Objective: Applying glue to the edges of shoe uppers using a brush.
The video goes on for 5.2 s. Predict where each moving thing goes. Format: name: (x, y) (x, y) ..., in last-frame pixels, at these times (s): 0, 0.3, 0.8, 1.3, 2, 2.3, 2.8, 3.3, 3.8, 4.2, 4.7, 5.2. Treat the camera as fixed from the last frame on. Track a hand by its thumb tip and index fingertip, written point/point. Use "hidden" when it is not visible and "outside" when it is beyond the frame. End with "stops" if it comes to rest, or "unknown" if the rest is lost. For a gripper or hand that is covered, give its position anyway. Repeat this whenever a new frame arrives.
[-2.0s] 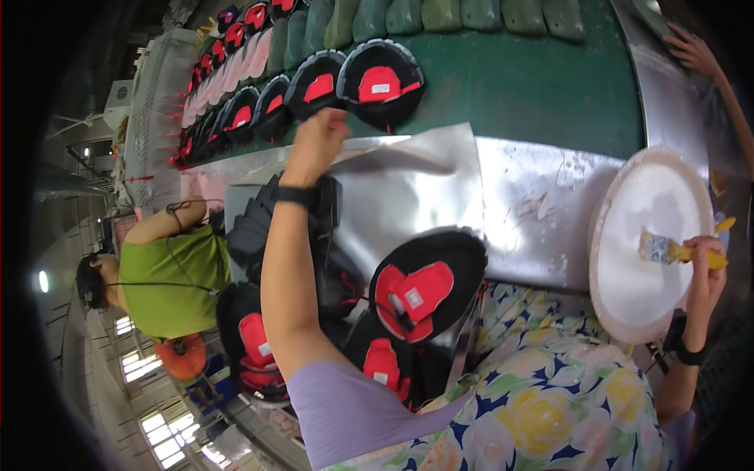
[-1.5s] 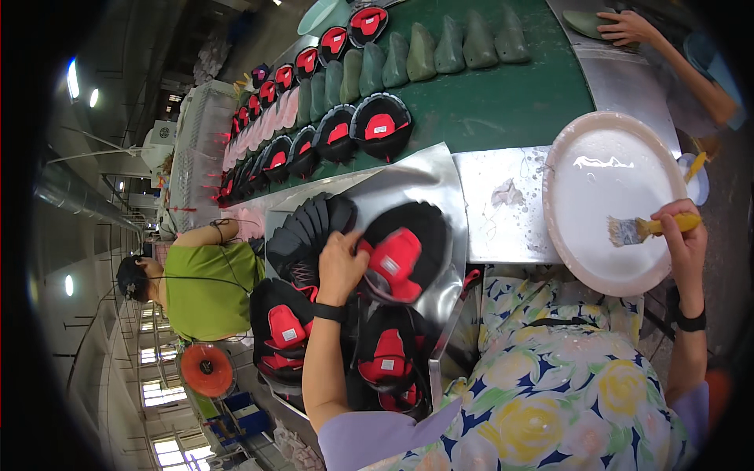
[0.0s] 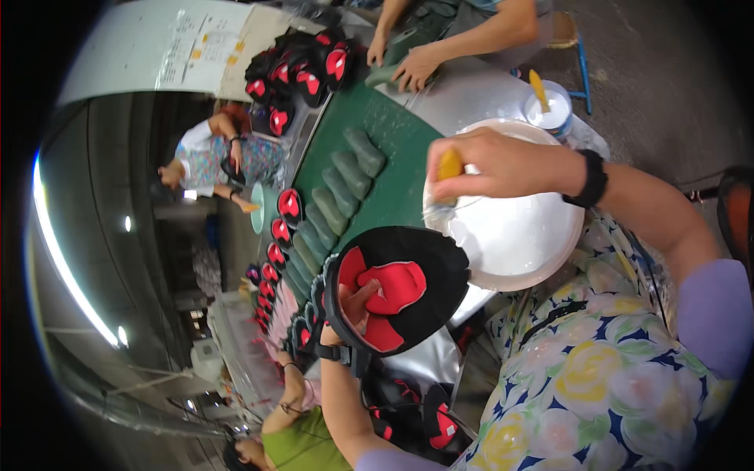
yellow-handled glue brush: (447, 179) (460, 157) (464, 208) (455, 197) (485, 193) (468, 177) (480, 180) (458, 253) (497, 196) (519, 168) (509, 193) (477, 224)
black shoe upper with red lining: (398, 288) (395, 257) (405, 220) (400, 284) (407, 284) (416, 283) (405, 267) (373, 251) (346, 275) (334, 285) stops
black shoe upper with red lining: hidden hidden hidden hidden hidden hidden hidden hidden hidden (351, 397) (352, 400) (310, 401)
left hand: (371, 280)/(369, 262) (368, 257)/(361, 244) (368, 242)/(347, 224) (367, 276)/(368, 263) (368, 271)/(373, 258) (378, 250)/(384, 236) (369, 254)/(370, 235) (337, 247)/(326, 234) (363, 285)/(337, 286) (341, 328)/(323, 327) (375, 414)/(356, 397) (313, 414)/(297, 403)
right hand: (439, 194)/(444, 177) (445, 170)/(468, 155) (447, 198)/(467, 205) (455, 221)/(458, 197) (481, 209)/(488, 196) (463, 190)/(471, 176) (470, 203)/(475, 187) (461, 268)/(465, 251) (502, 186)/(503, 183) (520, 150)/(523, 152) (512, 176)/(513, 179) (473, 228)/(482, 221)

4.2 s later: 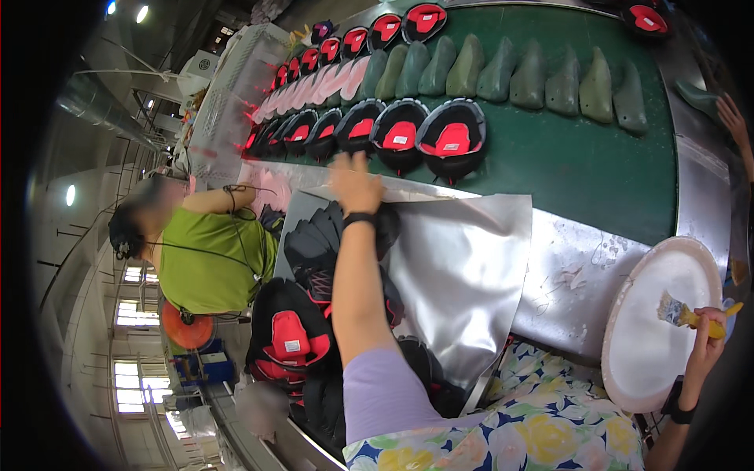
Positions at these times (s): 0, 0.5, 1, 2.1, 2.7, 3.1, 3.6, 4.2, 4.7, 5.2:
yellow-handled glue brush: (690, 319) (678, 327) (662, 325) (704, 324) (715, 344) (702, 341) (684, 322) (716, 351) (695, 380) (701, 341)
black shoe upper with red lining: (311, 259) (310, 263) (282, 263) (704, 294) (595, 271) (589, 326) (616, 308) (657, 347) (671, 257) (533, 189)
left hand: (376, 177)/(358, 156) (318, 296)/(317, 262) (267, 276)/(258, 247) (670, 281)/(685, 238) (570, 200)/(570, 182) (588, 265)/(589, 244) (565, 257)/(593, 240) (632, 283)/(641, 254) (604, 195)/(616, 159) (474, 189)/(458, 155)
right hand: (705, 319)/(702, 320) (693, 328)/(690, 327) (661, 326)/(662, 324) (718, 314)/(703, 317) (711, 350)/(715, 342) (691, 357)/(698, 346) (676, 332)/(682, 322) (709, 363)/(713, 350) (688, 390)/(697, 378) (701, 341)/(705, 340)

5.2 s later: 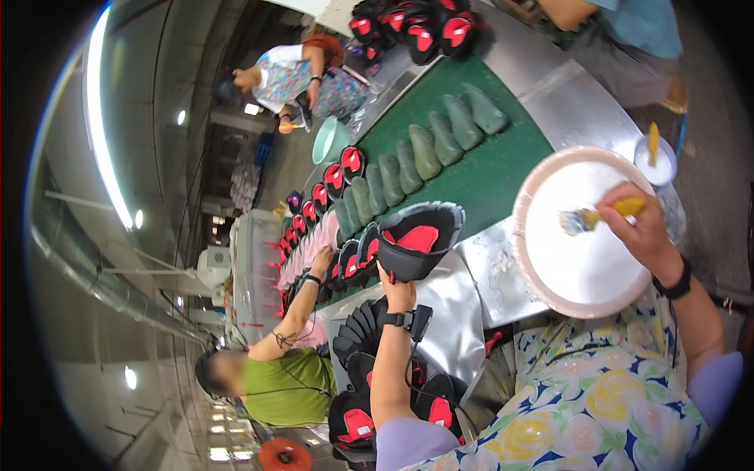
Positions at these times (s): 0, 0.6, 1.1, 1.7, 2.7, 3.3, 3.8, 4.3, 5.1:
yellow-handled glue brush: (601, 214) (626, 207) (613, 208) (613, 234) (592, 184) (587, 202) (599, 203) (564, 217) (592, 199)
black shoe upper with red lining: (418, 240) (387, 231) (376, 249) stops
black shoe upper with red lining: hidden (380, 385) (394, 381) (459, 302) (466, 265) (490, 200) (483, 258) (517, 285) (517, 273)
left hand: (403, 261)/(387, 248) (391, 264)/(377, 249) (378, 386)/(364, 379) (457, 307)/(465, 289) (437, 244)/(431, 221) (454, 215)/(436, 195) (414, 220)/(420, 199) (461, 245)/(463, 221) (470, 203)/(469, 177)
right hand: (602, 214)/(607, 209) (632, 194)/(631, 196) (622, 190)/(620, 193) (618, 223)/(620, 220) (587, 195)/(597, 187) (582, 186)/(588, 197) (599, 216)/(605, 204) (560, 236)/(570, 220) (591, 212)/(596, 199)

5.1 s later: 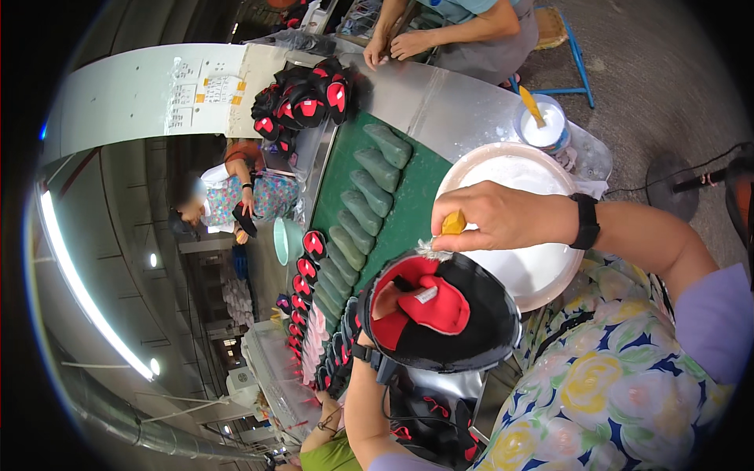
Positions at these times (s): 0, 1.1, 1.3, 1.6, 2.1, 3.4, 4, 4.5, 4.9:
yellow-handled glue brush: (447, 233) (476, 253) (489, 234) (502, 225) (513, 180) (454, 199) (459, 212) (466, 213) (430, 267)
black shoe upper with red lining: (441, 311) (374, 292) (361, 323) (350, 314) (325, 334) stops
black shoe upper with red lining: hidden hidden hidden hidden hidden (413, 295) (393, 254) (404, 283) (462, 326)
left hand: (372, 275)/(366, 251) (361, 293)/(355, 275) (383, 327)/(373, 320) (379, 315)/(368, 319) (357, 390)/(342, 383) (384, 291)/(380, 269) (377, 282)/(351, 277) (378, 292)/(380, 279) (446, 306)/(451, 285)
right hand: (448, 247)/(454, 228) (481, 266)/(480, 253) (496, 228)/(495, 219) (506, 215)/(505, 212) (510, 164)/(512, 166) (452, 212)/(458, 195) (443, 202)/(461, 203) (459, 222)/(469, 208) (442, 289)/(442, 271)

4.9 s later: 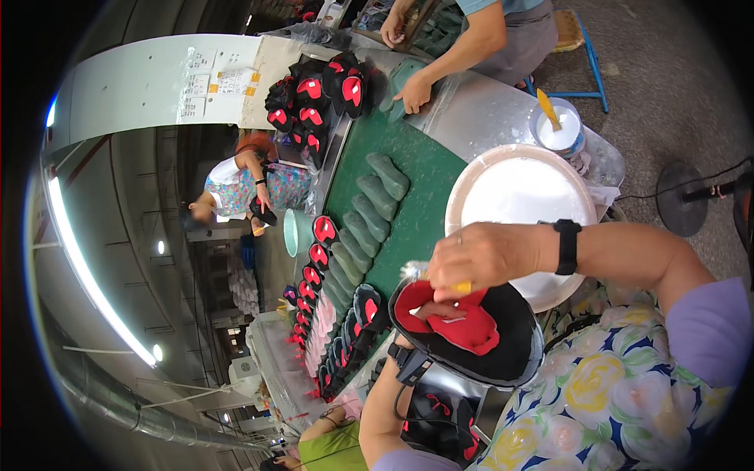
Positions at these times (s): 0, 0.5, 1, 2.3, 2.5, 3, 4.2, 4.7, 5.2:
yellow-handled glue brush: (438, 278) (494, 228) (460, 230) (526, 219) (525, 216) (533, 199) (516, 251) (476, 183) (483, 221)
black shoe upper with red lining: (467, 330) (415, 315) (431, 302) (389, 299) (387, 294) (379, 286) stops
black shoe upper with red lining: hidden hidden hidden hidden hidden hidden (395, 322) (421, 272) (413, 242)
left hand: (452, 310)/(457, 289) (400, 323)/(399, 306) (408, 297)/(415, 284) (391, 312)/(383, 309) (391, 310)/(376, 309) (396, 407)/(379, 401) (376, 329)/(369, 313) (392, 266)/(384, 245) (388, 269)/(365, 258)
right hand: (449, 300)/(450, 283) (492, 244)/(496, 229) (455, 253)/(464, 234) (529, 211)/(533, 209) (526, 199)/(530, 203) (532, 183)/(534, 184) (524, 266)/(524, 253) (462, 201)/(482, 181) (465, 215)/(483, 217)

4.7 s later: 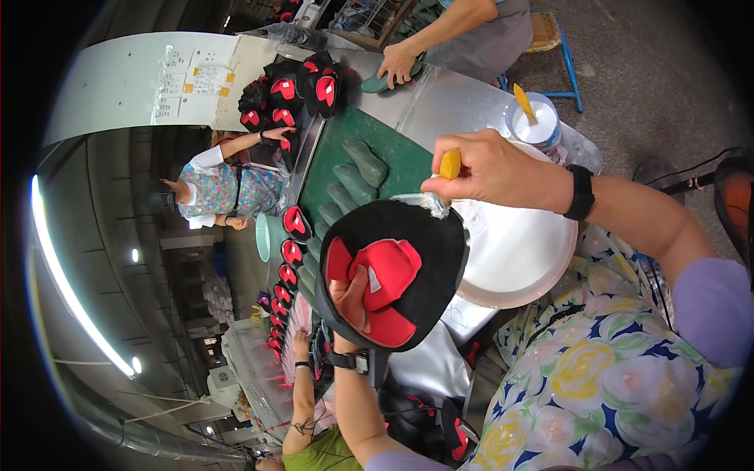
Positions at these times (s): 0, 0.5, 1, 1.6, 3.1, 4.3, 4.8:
yellow-handled glue brush: (447, 179) (455, 220) (453, 213) (451, 236) (449, 263) (507, 195) (492, 233)
black shoe upper with red lining: (392, 274) (384, 243) (405, 300) (419, 304) (371, 275) (348, 298) (348, 298)
left hand: (362, 268)/(355, 246) (358, 270)/(334, 258) (382, 305)/(382, 285) (398, 299)/(399, 278) (345, 280)/(327, 263) (386, 417)/(367, 408) (377, 408)/(364, 396)
right hand: (432, 197)/(453, 177) (436, 212)/(455, 215) (451, 225)/(456, 209) (442, 247)/(451, 231) (457, 269)/(460, 253) (501, 177)/(506, 180) (485, 230)/(495, 225)

